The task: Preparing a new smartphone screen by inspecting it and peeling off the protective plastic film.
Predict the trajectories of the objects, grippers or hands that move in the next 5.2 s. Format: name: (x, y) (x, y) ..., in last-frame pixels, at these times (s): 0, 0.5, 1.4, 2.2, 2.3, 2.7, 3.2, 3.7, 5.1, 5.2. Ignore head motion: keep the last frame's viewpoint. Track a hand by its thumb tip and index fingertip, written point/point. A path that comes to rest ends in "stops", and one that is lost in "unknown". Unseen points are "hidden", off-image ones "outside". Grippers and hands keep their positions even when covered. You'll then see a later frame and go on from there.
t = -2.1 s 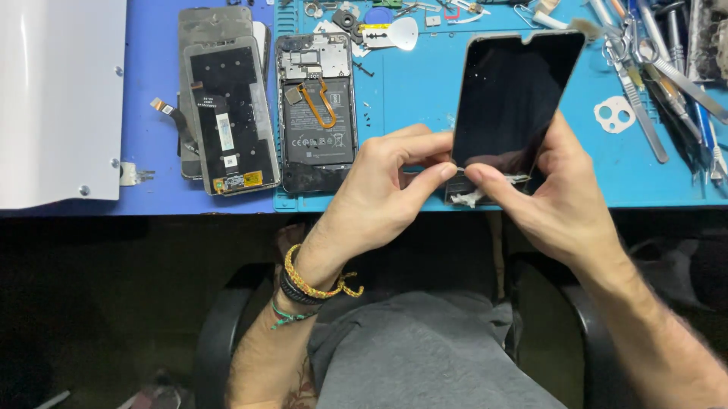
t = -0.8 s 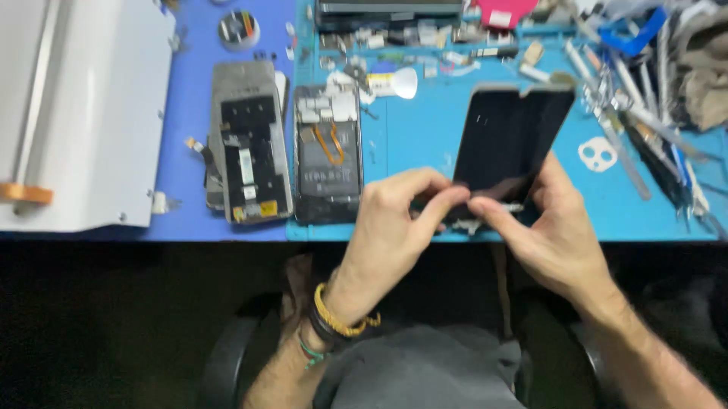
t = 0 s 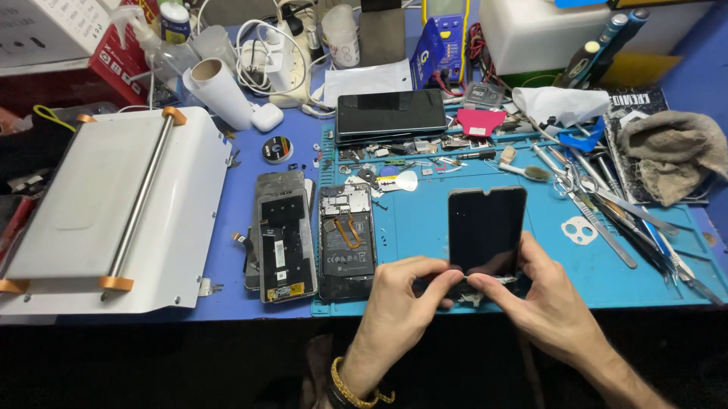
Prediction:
black smartphone screen with crumpled film: (486, 237) (493, 236) (495, 230) stops
left hand: (459, 273)/(458, 279) (465, 272)/(459, 273) (450, 282)/(454, 266) (451, 265)/(457, 266) (449, 259)/(457, 268) (458, 287)/(456, 269) (456, 274)/(457, 272) (453, 276)/(453, 265) (468, 281)/(461, 282) (464, 276)/(458, 282)
right hand: (475, 279)/(485, 256) (477, 280)/(481, 254) (476, 275)/(489, 244) (477, 277)/(489, 243) (478, 277)/(491, 243) (479, 277)/(492, 244) (481, 279)/(490, 230) (482, 272)/(497, 258) (487, 274)/(489, 272) (489, 279)/(491, 279)

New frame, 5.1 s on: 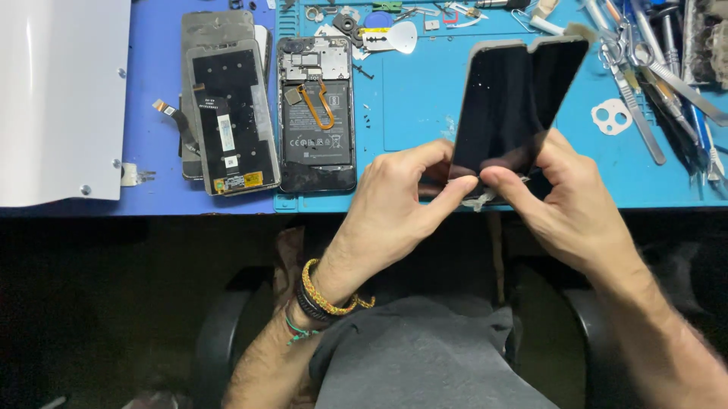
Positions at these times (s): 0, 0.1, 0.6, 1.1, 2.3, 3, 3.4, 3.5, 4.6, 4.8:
black smartphone screen with crumpled film: (515, 114) (516, 114) (497, 132) (496, 130) (501, 133) (502, 139) (499, 132) (502, 138) stops
left hand: (474, 180)/(463, 181) (470, 173)/(459, 181) (480, 184)/(463, 182) (485, 182)/(462, 185) (493, 181)/(469, 175) (497, 183)/(471, 171) (485, 197)/(459, 190) (491, 203)/(460, 184) (501, 189)/(485, 177) (501, 192)/(490, 183)
right hand: (491, 172)/(493, 170) (492, 178)/(494, 178) (492, 178)/(487, 175) (497, 182)/(481, 166) (500, 192)/(489, 173) (507, 196)/(511, 192) (504, 194)/(518, 189) (503, 194)/(519, 191) (510, 201)/(512, 187) (514, 197)/(517, 183)

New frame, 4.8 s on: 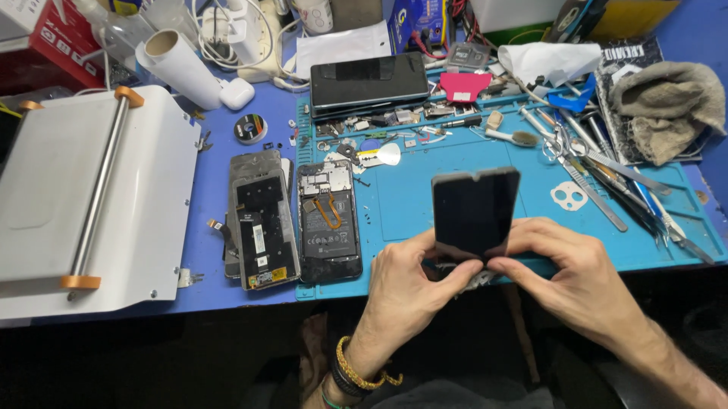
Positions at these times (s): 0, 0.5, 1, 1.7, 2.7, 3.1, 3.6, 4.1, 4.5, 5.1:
black smartphone screen with crumpled film: (473, 222) (472, 211) (472, 205) (474, 206) (426, 225) (417, 230) (417, 232) (414, 239) (424, 242) (420, 243)
left hand: (477, 264)/(468, 257) (475, 263)/(465, 253) (475, 253)/(457, 240) (472, 251)/(460, 242) (398, 214)/(435, 191) (378, 207)/(407, 193) (375, 214)/(413, 198) (376, 225)/(415, 210) (383, 224)/(419, 213) (381, 228)/(417, 214)
right hand: (494, 267)/(494, 254) (494, 268)/(503, 261) (490, 269)/(502, 256) (499, 265)/(503, 254) (482, 219)/(479, 215) (483, 229)/(464, 221) (482, 227)/(468, 227) (471, 233)/(478, 236) (490, 229)/(473, 232) (485, 236)/(475, 225)

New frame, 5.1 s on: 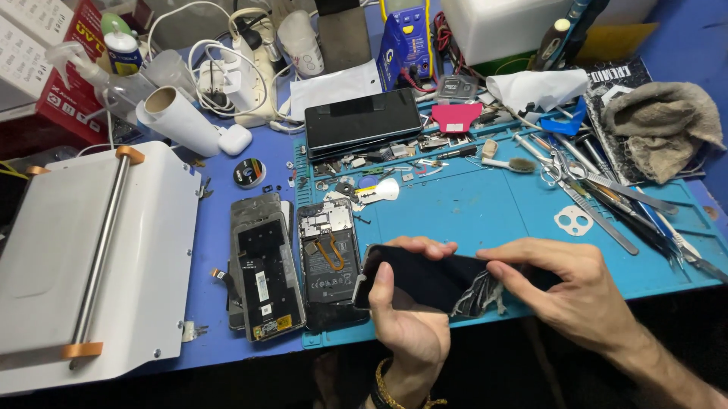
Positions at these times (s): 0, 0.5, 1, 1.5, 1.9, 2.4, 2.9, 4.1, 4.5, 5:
black smartphone screen with crumpled film: (425, 282) (422, 288) (422, 287) (413, 282) stops
left hand: (384, 270)/(419, 253) (383, 281)/(418, 260) (381, 281)/(417, 260) (373, 276)/(406, 253) (371, 278)/(403, 255) (373, 272)/(405, 248) (362, 279)/(401, 252) (361, 278)/(400, 251) (368, 284)/(402, 258) (365, 279)/(401, 255)
right hand: (491, 269)/(480, 258) (488, 273)/(481, 274) (480, 266)/(488, 272) (504, 252)/(483, 263) (485, 271)/(475, 261) (479, 270)/(480, 270) (471, 268)/(477, 272) (485, 264)/(485, 272) (474, 262)/(480, 270) (480, 262)/(486, 275)

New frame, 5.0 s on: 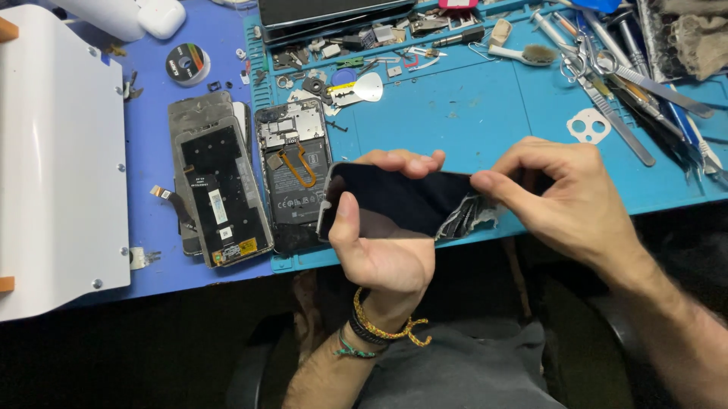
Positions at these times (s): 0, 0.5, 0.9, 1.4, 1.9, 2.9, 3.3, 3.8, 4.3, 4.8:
black smartphone screen with crumpled film: (399, 203) (404, 203) (396, 201) (396, 200) (401, 201) (393, 186) stops
left hand: (344, 199)/(391, 168) (343, 202)/(388, 169) (337, 198)/(383, 166) (334, 199)/(376, 164) (339, 206)/(386, 166) (318, 211)/(352, 154) (321, 208)/(354, 153) (322, 211)/(358, 157) (320, 212)/(353, 155) (319, 207)/(355, 149)
right hand: (481, 178)/(485, 194) (503, 169)/(487, 189) (495, 188)/(479, 184) (500, 177)/(481, 179) (482, 178)/(482, 184) (489, 152)/(475, 155) (475, 144)/(471, 160) (496, 138)/(477, 159) (483, 159)/(476, 169) (480, 151)/(481, 173)

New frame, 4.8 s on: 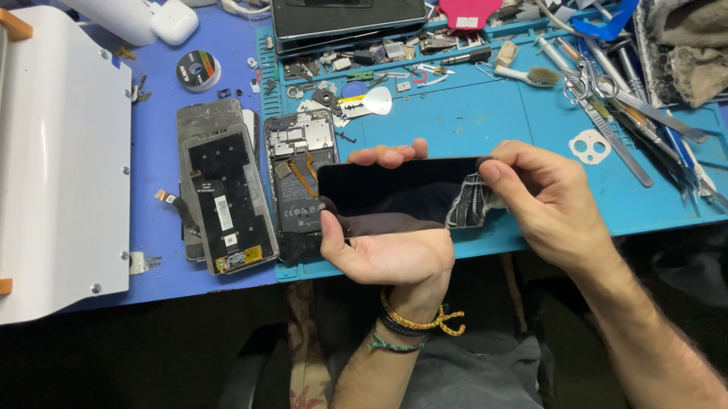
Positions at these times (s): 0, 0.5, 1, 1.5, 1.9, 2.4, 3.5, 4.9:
black smartphone screen with crumpled film: (404, 195) (404, 199) (408, 192) (411, 197) (408, 194) (415, 193) (406, 198) (420, 210)
left hand: (328, 214)/(366, 159) (336, 222)/(375, 166) (326, 211)/(365, 156) (326, 216)/(368, 160) (321, 217)/(368, 157) (305, 231)/(375, 158) (307, 235)/(367, 164) (322, 253)/(396, 184)
right hand: (485, 165)/(486, 186) (486, 154)/(489, 185) (484, 175)/(476, 174) (479, 182)/(467, 164) (465, 166)/(478, 186) (478, 170)/(485, 186) (478, 178)/(459, 178) (481, 178)/(470, 199)

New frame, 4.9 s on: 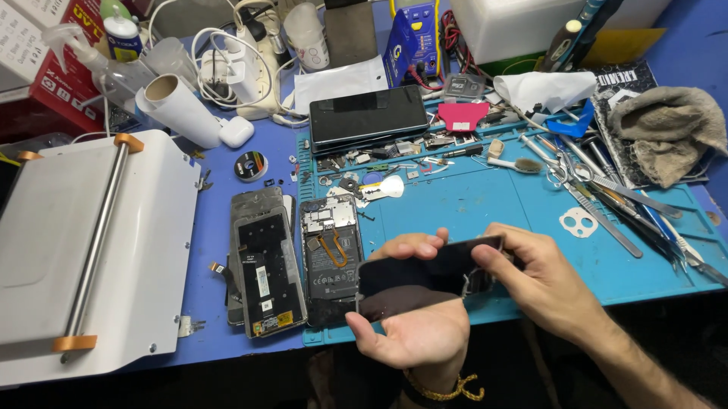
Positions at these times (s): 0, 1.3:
left hand: (347, 313)/(406, 255) (342, 306)/(388, 248)
right hand: (482, 249)/(475, 267) (476, 243)/(493, 266)

